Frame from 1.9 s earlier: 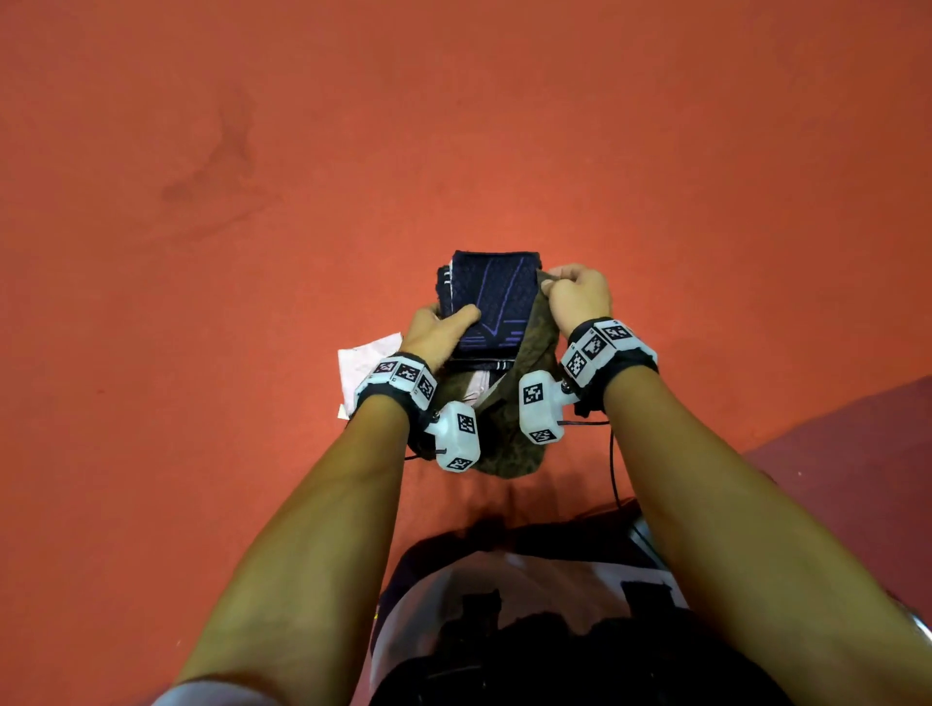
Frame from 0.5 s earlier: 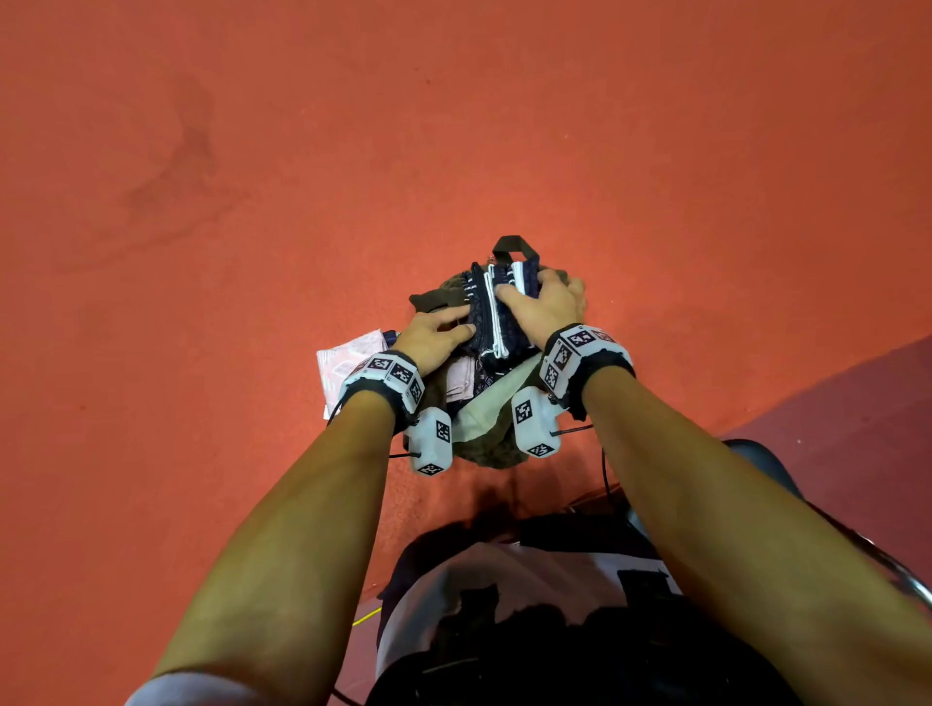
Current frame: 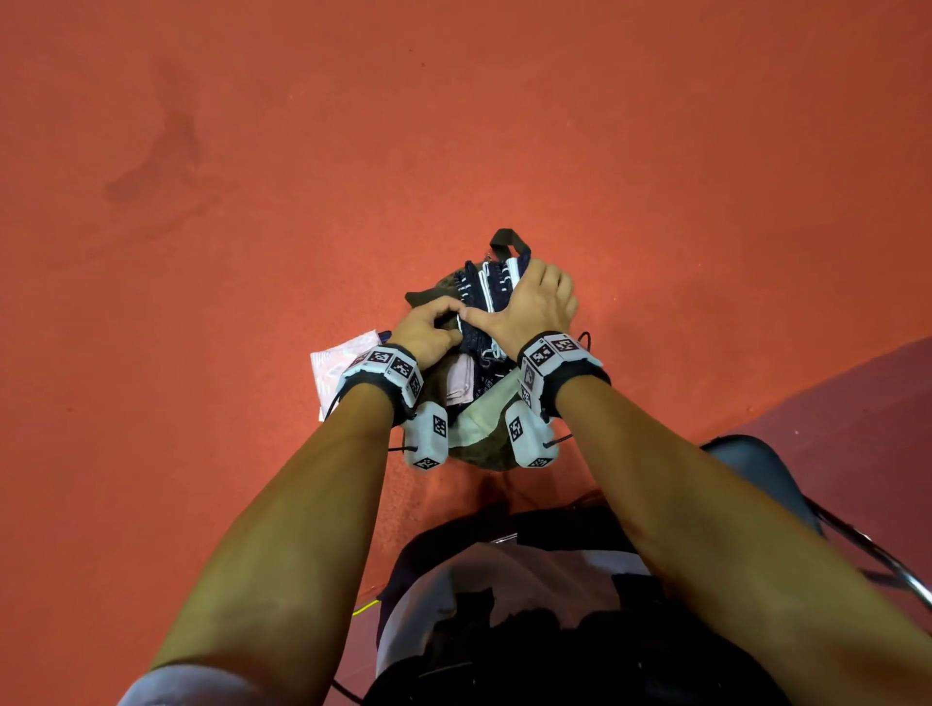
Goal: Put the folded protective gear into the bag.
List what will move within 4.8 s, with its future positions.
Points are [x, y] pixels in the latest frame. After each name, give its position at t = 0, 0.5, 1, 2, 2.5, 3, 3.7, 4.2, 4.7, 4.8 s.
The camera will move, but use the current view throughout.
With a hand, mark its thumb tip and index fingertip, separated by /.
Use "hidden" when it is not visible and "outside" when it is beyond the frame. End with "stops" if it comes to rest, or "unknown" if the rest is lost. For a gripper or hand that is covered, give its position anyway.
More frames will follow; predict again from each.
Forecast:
olive camouflage zip bag: [484, 376] [490, 379] [490, 372] [486, 358] [484, 355] [481, 355] [481, 353] [472, 346] [480, 336] [483, 332]
stack of folded navy protective sleeves: [489, 309] [492, 304] [488, 304] [469, 295] [456, 309] [454, 311] [445, 299] [474, 311] stops
left hand: [459, 339]/[475, 320] [465, 308]/[465, 294] [452, 300]/[458, 290] [431, 281]/[439, 280] [426, 265]/[443, 260] [421, 270]/[435, 273] [415, 266]/[423, 252] [409, 334]/[407, 302] [421, 297]/[435, 281] [427, 291]/[445, 280]
right hand: [458, 306]/[530, 268] [478, 323]/[516, 262] [478, 323]/[513, 261] [494, 320]/[481, 254] [466, 345]/[445, 292] [454, 356]/[438, 303] [436, 317]/[453, 257] [505, 324]/[512, 316] [525, 309]/[512, 260] [526, 308]/[513, 255]

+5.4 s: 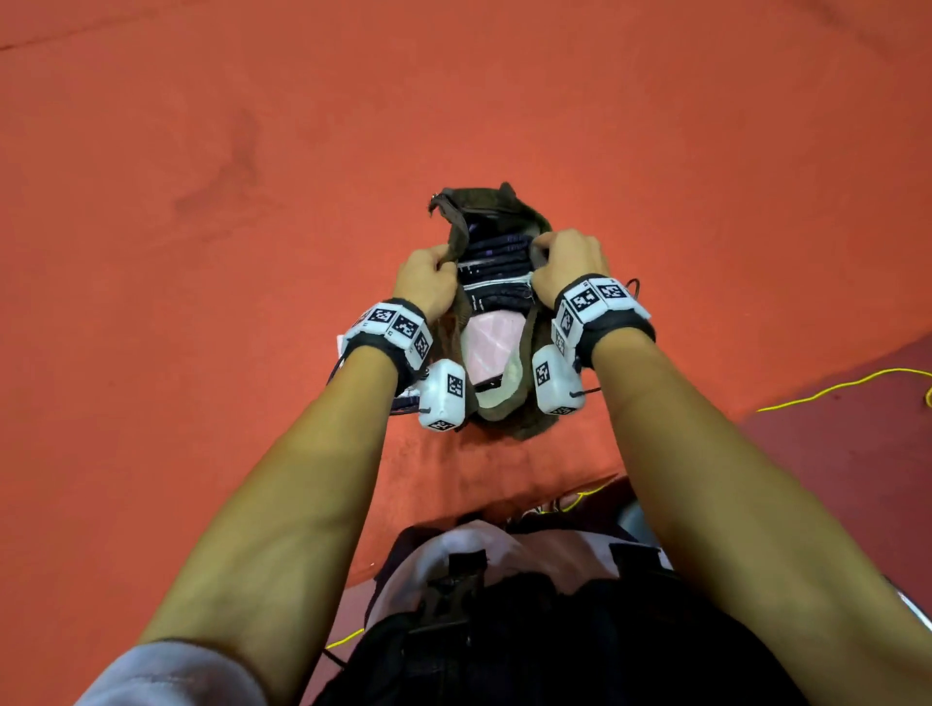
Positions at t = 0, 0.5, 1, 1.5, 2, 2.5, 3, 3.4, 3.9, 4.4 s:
olive camouflage zip bag: [498, 313] [493, 339] [475, 317] [480, 339] [480, 339] [480, 339] [480, 339] [480, 339] [474, 339] [476, 361]
pink-topped stack of folded protective sleeves: [347, 352] [347, 352] [347, 352] [347, 352] [368, 352] [373, 348] [369, 349] [338, 322] [363, 298] [402, 301]
left hand: [449, 267]/[467, 263] [454, 300]/[466, 284] [406, 332]/[418, 310] [344, 374]/[348, 363] [366, 362]/[348, 372] [380, 350]/[375, 369] [368, 354]/[355, 363] [341, 326]/[329, 343] [361, 303]/[349, 314] [400, 313]/[400, 310]
right hand: [551, 270]/[526, 265] [541, 305]/[534, 295] [412, 318]/[402, 313] [380, 349]/[383, 347] [393, 350]/[405, 336] [400, 344]/[409, 336] [399, 344]/[406, 335] [408, 340]/[399, 335] [450, 338]/[437, 344] [483, 272]/[470, 321]

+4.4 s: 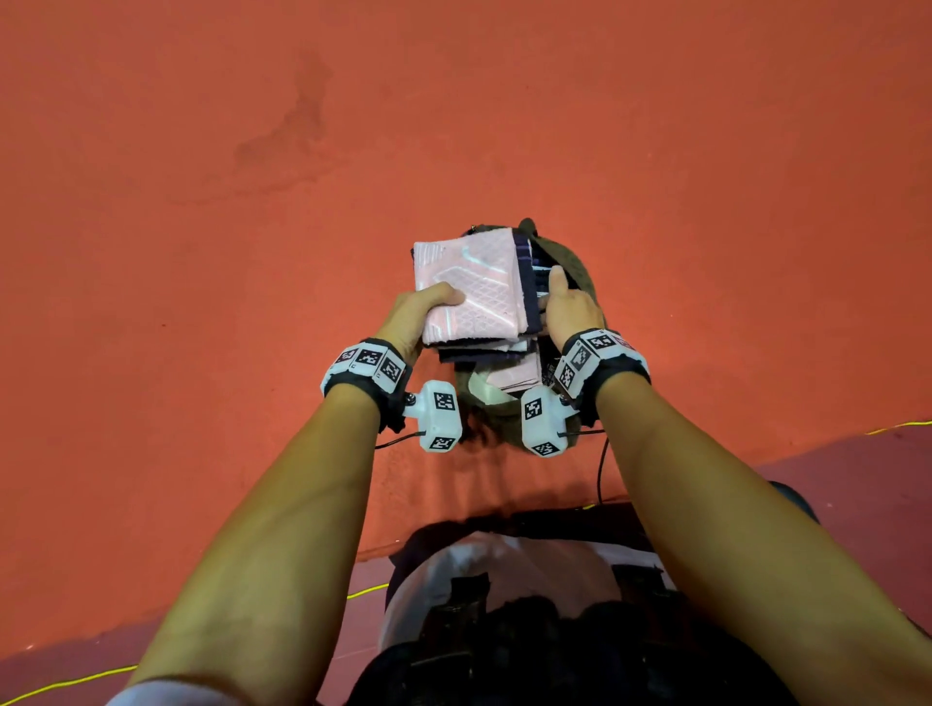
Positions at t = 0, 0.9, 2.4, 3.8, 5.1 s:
olive camouflage zip bag: [533, 357] [533, 402] [528, 342] [549, 335] [539, 342]
pink-topped stack of folded protective sleeves: [472, 288] [503, 287] [517, 323] [542, 329] [542, 329]
left hand: [468, 301]/[464, 295] [490, 295]/[500, 295] [457, 310]/[465, 321] [498, 282]/[487, 292] [525, 320]/[515, 319]
right hand: [558, 265]/[533, 314] [572, 251]/[553, 293] [526, 297]/[566, 291] [619, 306]/[624, 296] [551, 319]/[542, 330]

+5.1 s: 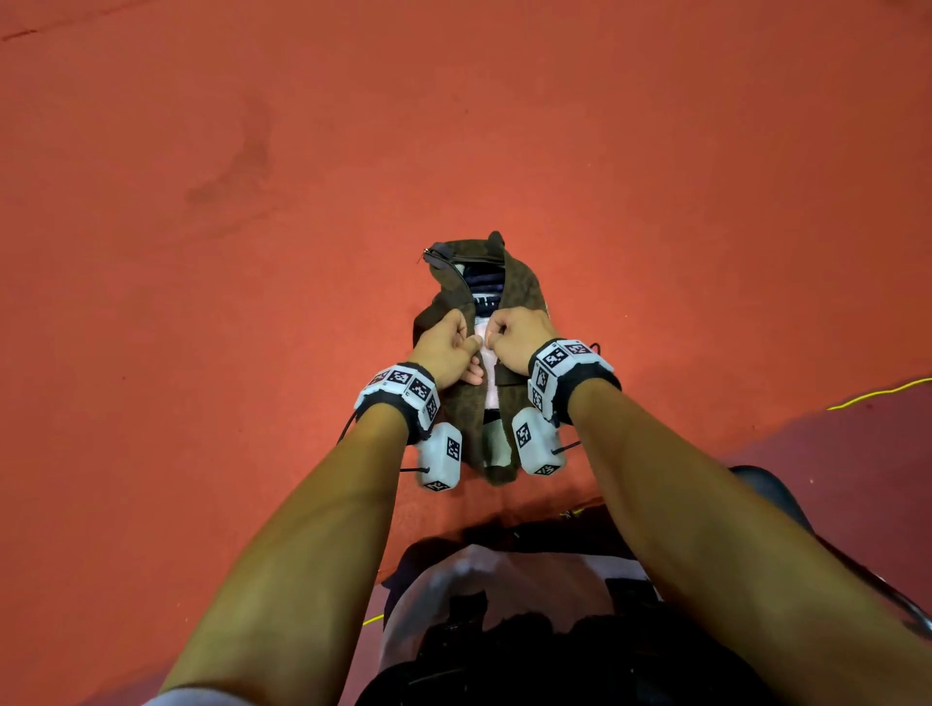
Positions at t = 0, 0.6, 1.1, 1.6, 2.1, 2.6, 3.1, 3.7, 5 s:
olive camouflage zip bag: [488, 358] [503, 335] [501, 334] [490, 342] [486, 335] [488, 325] [483, 331] [485, 324] [477, 320]
left hand: [475, 338]/[464, 338] [499, 308]/[488, 311] [492, 311]/[482, 314] [475, 321]/[473, 318] [430, 276]/[433, 296] [418, 245]/[428, 238] [431, 229]/[438, 213] [439, 207]/[433, 199] [436, 196]/[431, 203]
right hand: [499, 335]/[492, 346] [519, 319]/[513, 324] [513, 321]/[511, 313] [498, 327]/[493, 320] [486, 273]/[487, 263] [483, 220]/[470, 224] [438, 214]/[442, 222] [449, 209]/[440, 201] [478, 279]/[478, 277]

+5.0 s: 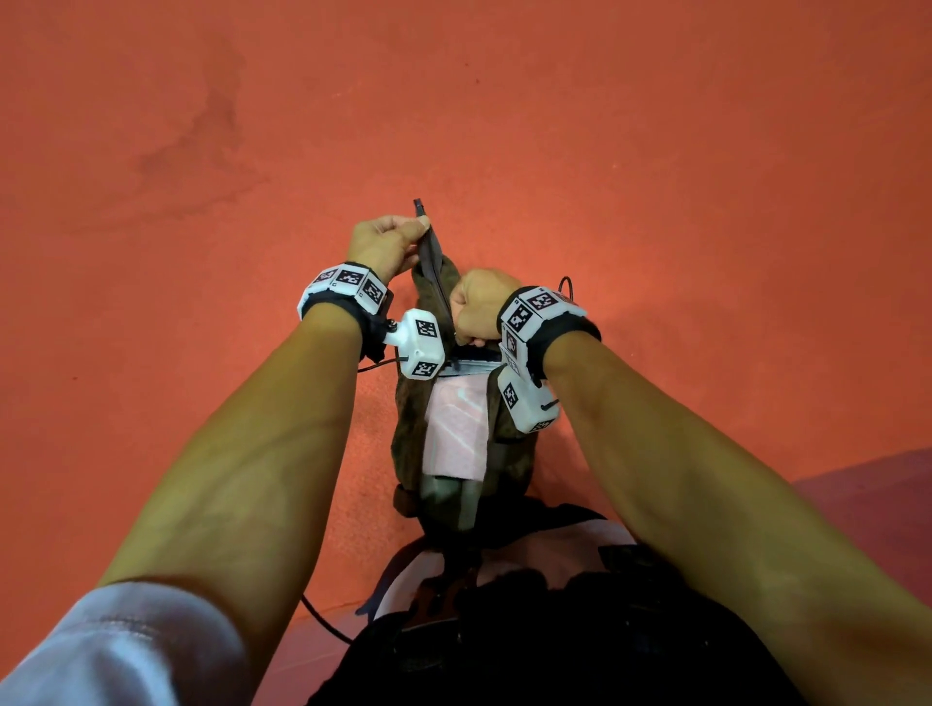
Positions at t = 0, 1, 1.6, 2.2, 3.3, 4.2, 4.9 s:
olive camouflage zip bag: [463, 381] [460, 400] [468, 396] [456, 397] [455, 408] [452, 412] [452, 426]
left hand: [427, 223]/[420, 233] [444, 313]/[431, 333] [446, 289]/[422, 292] [456, 340]/[409, 328] [454, 359]/[421, 373] [452, 396]/[423, 398] [446, 406]/[421, 425]
right hand: [467, 338]/[467, 336] [462, 336]/[458, 350] [487, 380]/[477, 386] [470, 382]/[460, 391] [460, 406]/[462, 405] [460, 488]/[465, 496] [476, 423]/[495, 431]

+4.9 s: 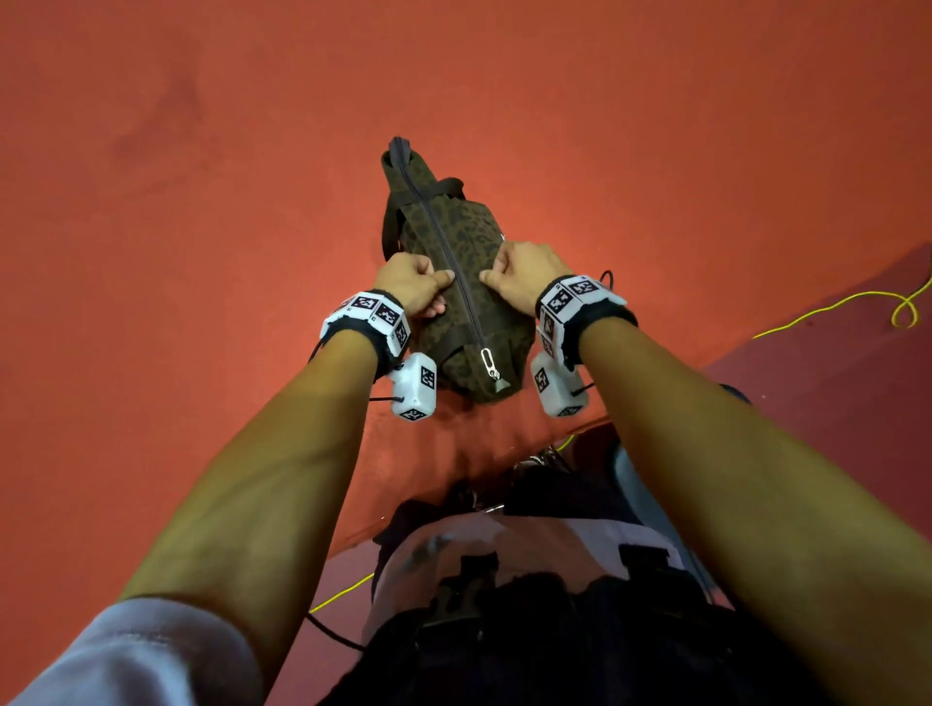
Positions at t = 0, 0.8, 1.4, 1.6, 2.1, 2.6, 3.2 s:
olive camouflage zip bag: [460, 284] [582, 285] [800, 363] [834, 393] [872, 427] [857, 450] [840, 468]
left hand: [451, 272]/[433, 284] [588, 255]/[573, 262] [822, 346]/[817, 345] [865, 382]/[867, 377] [909, 428]/[910, 416] [855, 451]/[856, 439] [833, 466]/[832, 461]
right hand: [481, 274]/[498, 281] [615, 271]/[627, 261] [841, 369]/[864, 373] [891, 408]/[912, 413] [923, 450]/outside [870, 476]/[881, 481] [840, 494]/[847, 497]

